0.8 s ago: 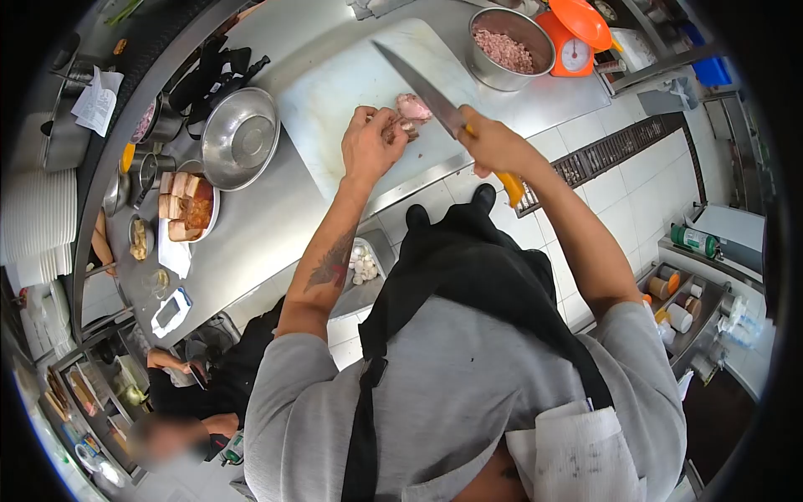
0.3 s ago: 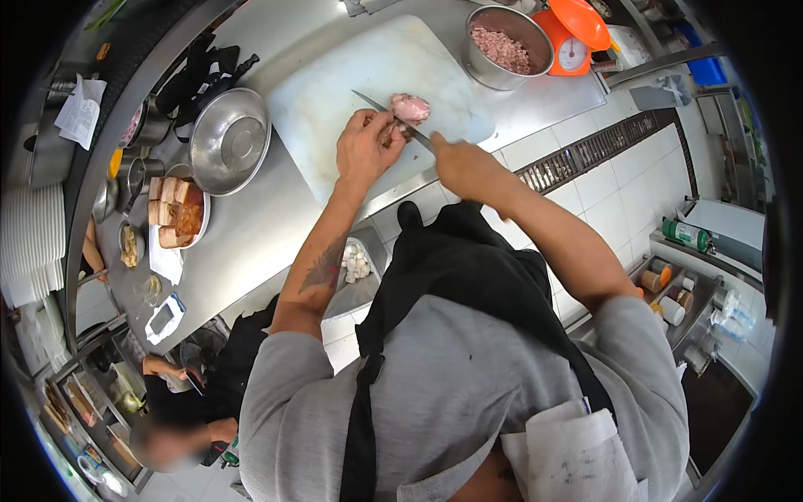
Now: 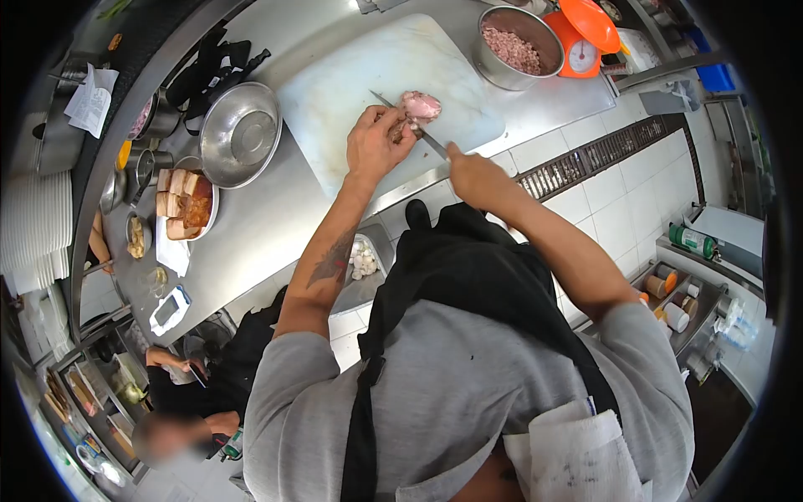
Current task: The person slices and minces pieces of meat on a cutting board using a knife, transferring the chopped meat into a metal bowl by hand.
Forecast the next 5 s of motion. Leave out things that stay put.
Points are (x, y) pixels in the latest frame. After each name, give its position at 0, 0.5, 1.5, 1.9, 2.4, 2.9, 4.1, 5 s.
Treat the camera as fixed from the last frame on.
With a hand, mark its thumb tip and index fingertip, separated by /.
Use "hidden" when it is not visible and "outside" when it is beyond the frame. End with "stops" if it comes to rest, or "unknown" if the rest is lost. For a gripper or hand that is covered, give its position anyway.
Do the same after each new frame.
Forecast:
chef's knife with yellow handle: (439, 148) (471, 123) (451, 153) (441, 123) (487, 131) (465, 161) (461, 168) (427, 150)
browned strip of meat: (400, 129) (386, 120) (402, 132) (358, 122) (330, 92) stops
pink chunk of raw meat: (422, 105) (422, 105) (422, 105) (422, 105) (437, 108) (398, 141) (393, 154) (395, 154)
left hand: (407, 130)/(402, 116) (387, 137)/(377, 110) (402, 133)/(400, 122) (371, 132)/(358, 111) (421, 118)/(424, 94) (402, 157)/(397, 138) (402, 149)/(397, 138) (402, 148)/(394, 137)
right hand: (457, 167)/(452, 149) (470, 129)/(471, 121) (466, 174)/(463, 160) (449, 134)/(446, 127) (493, 149)/(492, 139) (477, 174)/(480, 167) (482, 185)/(477, 171) (449, 164)/(441, 151)

